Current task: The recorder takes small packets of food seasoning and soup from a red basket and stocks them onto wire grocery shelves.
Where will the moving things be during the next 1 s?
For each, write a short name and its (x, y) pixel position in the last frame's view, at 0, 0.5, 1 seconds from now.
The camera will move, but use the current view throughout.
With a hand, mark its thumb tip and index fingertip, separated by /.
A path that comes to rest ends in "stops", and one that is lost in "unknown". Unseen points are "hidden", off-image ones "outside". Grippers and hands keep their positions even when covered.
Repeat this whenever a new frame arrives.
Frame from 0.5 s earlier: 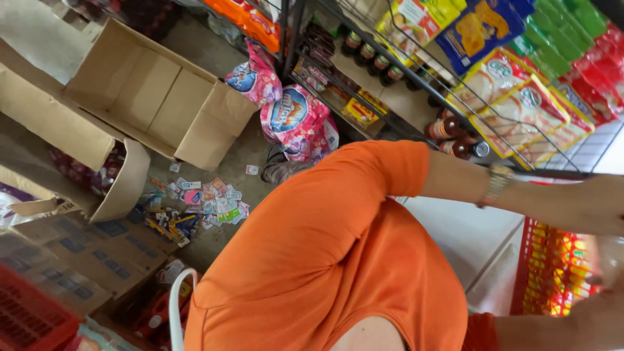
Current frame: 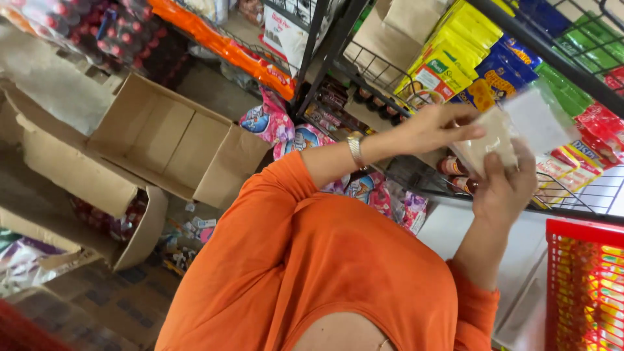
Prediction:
bunch of pale beige and white packets: (507, 130) (404, 26) outside
left hand: (472, 122)/(480, 122) (413, 14)/outside outside
right hand: (491, 155)/(510, 138) (411, 50)/(413, 34) (378, 46)/(382, 33)

